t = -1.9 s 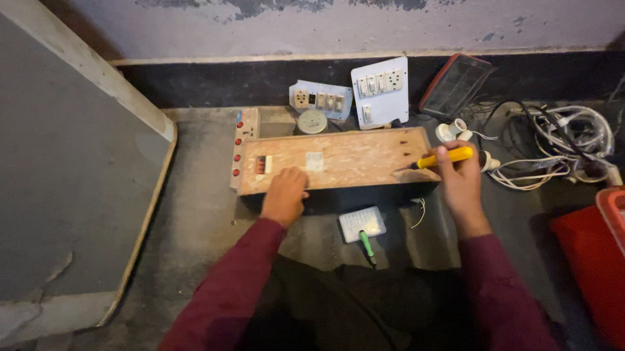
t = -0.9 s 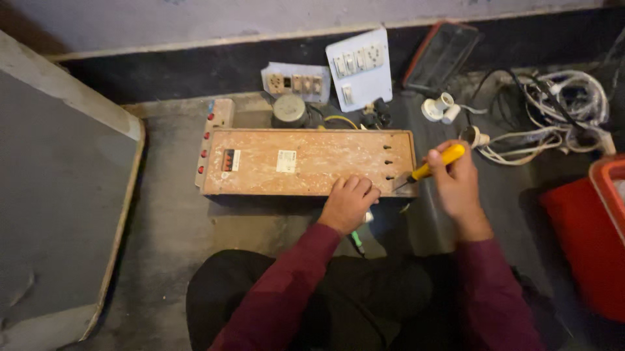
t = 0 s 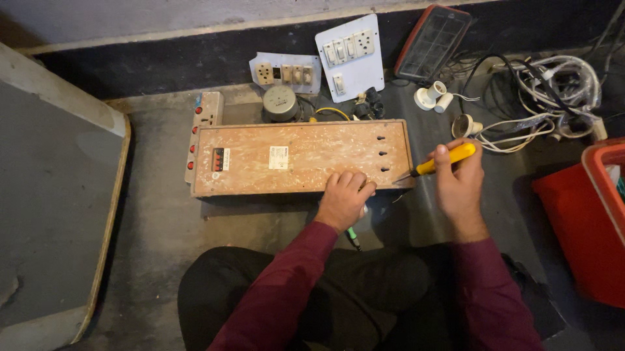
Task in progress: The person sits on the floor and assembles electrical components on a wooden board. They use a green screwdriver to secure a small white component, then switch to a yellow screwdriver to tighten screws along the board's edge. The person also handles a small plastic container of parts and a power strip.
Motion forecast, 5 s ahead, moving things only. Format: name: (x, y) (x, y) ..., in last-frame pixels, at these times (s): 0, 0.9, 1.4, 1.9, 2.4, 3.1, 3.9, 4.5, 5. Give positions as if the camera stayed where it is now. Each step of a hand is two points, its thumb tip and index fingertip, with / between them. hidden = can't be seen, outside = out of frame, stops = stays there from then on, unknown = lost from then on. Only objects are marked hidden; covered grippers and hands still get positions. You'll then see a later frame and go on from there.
yellow-handled screwdriver: (436, 163) (445, 163) (443, 169) (444, 166) (442, 159) (433, 136) (378, 129) (409, 122) (390, 120)
right hand: (441, 147)/(448, 148) (447, 152)/(480, 135) (453, 154)/(473, 149) (452, 150)/(480, 144) (446, 145)/(468, 131) (433, 118)/(446, 107) (370, 119)/(372, 107) (402, 109)/(418, 98) (387, 110)/(390, 97)

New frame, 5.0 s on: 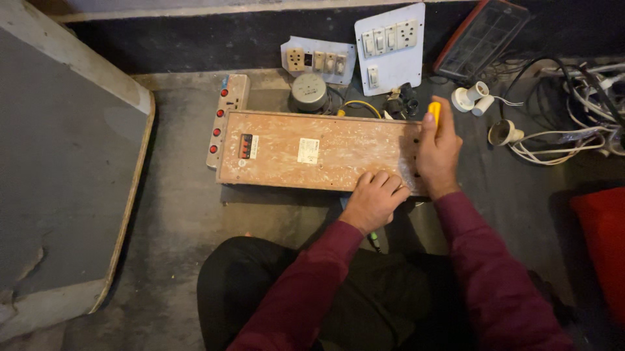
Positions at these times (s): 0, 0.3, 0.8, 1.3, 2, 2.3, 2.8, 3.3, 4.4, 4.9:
yellow-handled screwdriver: (432, 125) (419, 127) (459, 128) (447, 144) (489, 164) (490, 146) (480, 144) (468, 153) (472, 142) (470, 139)
left hand: (393, 203)/(404, 193) (394, 203)/(404, 193) (395, 204)/(404, 193) (394, 201)/(403, 192) (401, 199)/(403, 192) (409, 201)/(402, 193) (414, 198)/(403, 191) stops
right hand: (430, 114)/(434, 100) (420, 121)/(417, 105) (465, 117)/(462, 101) (457, 138)/(443, 139) (525, 147)/(503, 153) (523, 140)/(502, 139) (500, 138)/(496, 137) (495, 152)/(477, 152) (483, 137)/(492, 136) (479, 132)/(488, 136)

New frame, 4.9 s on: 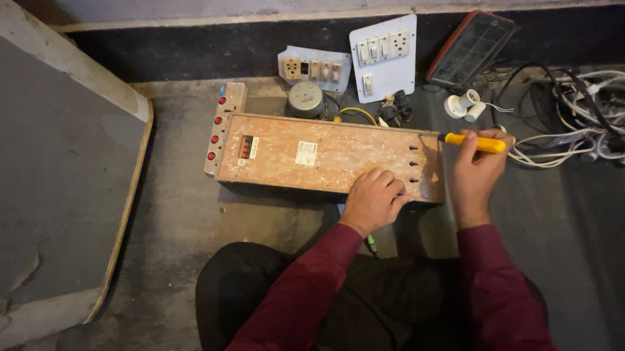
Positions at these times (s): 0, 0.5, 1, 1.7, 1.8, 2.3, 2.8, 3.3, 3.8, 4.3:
yellow-handled screwdriver: (465, 141) (470, 137) (448, 155) (437, 140) (461, 143) (447, 163) (415, 166) (346, 143) (342, 130) (340, 125)
left hand: (411, 199)/(399, 194) (413, 200)/(401, 195) (413, 199)/(401, 194) (411, 200)/(399, 194) (408, 199)/(399, 193) (354, 187)/(356, 178) (309, 173)/(300, 142) (304, 173)/(302, 144) stops
right hand: (473, 134)/(481, 138) (476, 125)/(490, 121) (417, 134)/(433, 140) (423, 130)/(433, 129) (446, 126)/(444, 126) (460, 148)/(457, 146) (401, 164)/(399, 159) (327, 148)/(341, 139) (322, 136)/(340, 130) (320, 132)/(341, 126)

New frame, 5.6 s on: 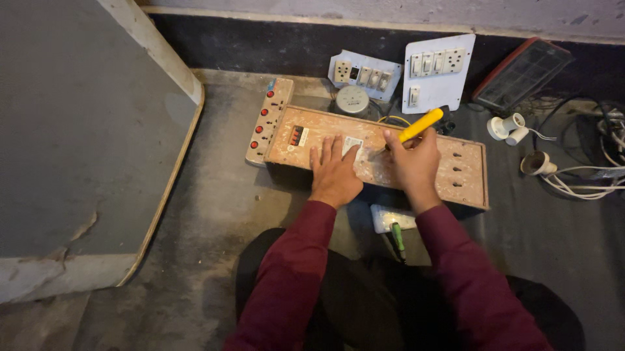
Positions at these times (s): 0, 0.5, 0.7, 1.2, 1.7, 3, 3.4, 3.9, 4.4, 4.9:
yellow-handled screwdriver: (408, 134) (409, 138) (406, 140) (416, 127) (392, 132) (393, 134) (388, 133) (391, 133) (395, 133) (402, 144)
right hand: (387, 132)/(411, 134) (391, 132)/(408, 135) (392, 134)/(402, 137) (397, 126)/(408, 124) (375, 138)/(391, 129) (376, 139)/(392, 132) (372, 140)/(388, 131) (373, 138)/(388, 132) (377, 137)/(392, 130) (385, 147)/(396, 139)

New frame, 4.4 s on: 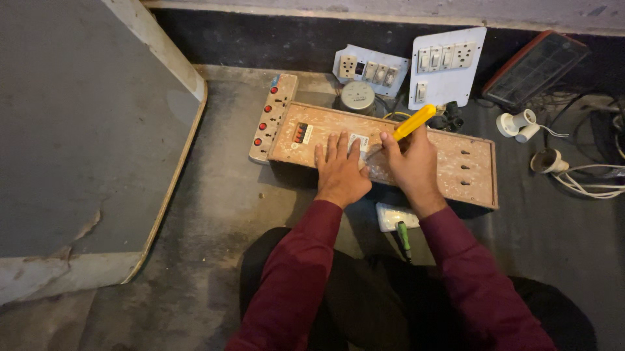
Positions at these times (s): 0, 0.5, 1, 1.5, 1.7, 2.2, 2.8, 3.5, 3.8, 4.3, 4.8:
yellow-handled screwdriver: (402, 131) (411, 142) (411, 141) (412, 136) (411, 136) (407, 133) (407, 133) (407, 125) (427, 135) (478, 165) (512, 213)
left hand: (367, 170)/(355, 139) (372, 171)/(364, 139) (376, 168)/(383, 150) (364, 165)/(377, 149) (363, 167)/(376, 150) (363, 166)/(376, 151) (363, 166)/(373, 154) (376, 163)/(373, 152) (391, 166)/(390, 159) (463, 218)/(463, 202) (505, 252)/(510, 236)
right hand: (384, 134)/(400, 128) (392, 145)/(404, 136) (393, 145)/(403, 138) (393, 140)/(403, 132) (393, 139)/(404, 133) (389, 138)/(401, 133) (388, 140)/(400, 130) (383, 133)/(400, 126) (405, 141)/(414, 136) (462, 174)/(471, 164) (514, 219)/(525, 216)

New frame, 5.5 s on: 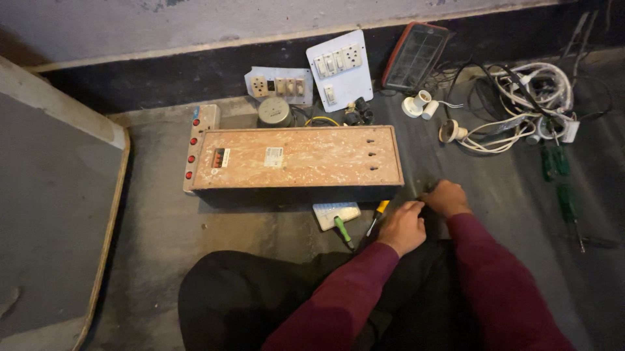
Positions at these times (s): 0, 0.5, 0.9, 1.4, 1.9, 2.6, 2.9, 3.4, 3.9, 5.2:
dark green thin screwdriver: (422, 193) (430, 178) (410, 157) (408, 149) (407, 150) (406, 151) (404, 152) (391, 156) (386, 166) (400, 171)
left hand: (422, 219)/(421, 203) (401, 203)/(403, 193) (355, 187)/(359, 177) (370, 189)/(372, 179) (370, 188)/(371, 180) (370, 189)/(371, 179) (370, 188)/(372, 179) (370, 193)/(373, 183) stops
right hand: (421, 197)/(438, 191) (438, 173)/(448, 154) (418, 150)/(435, 129) (417, 148)/(432, 126) (415, 148)/(430, 126) (415, 147)/(431, 127) (411, 148)/(427, 126) (398, 150)/(411, 126) (394, 167)/(401, 147) (408, 170)/(421, 153)

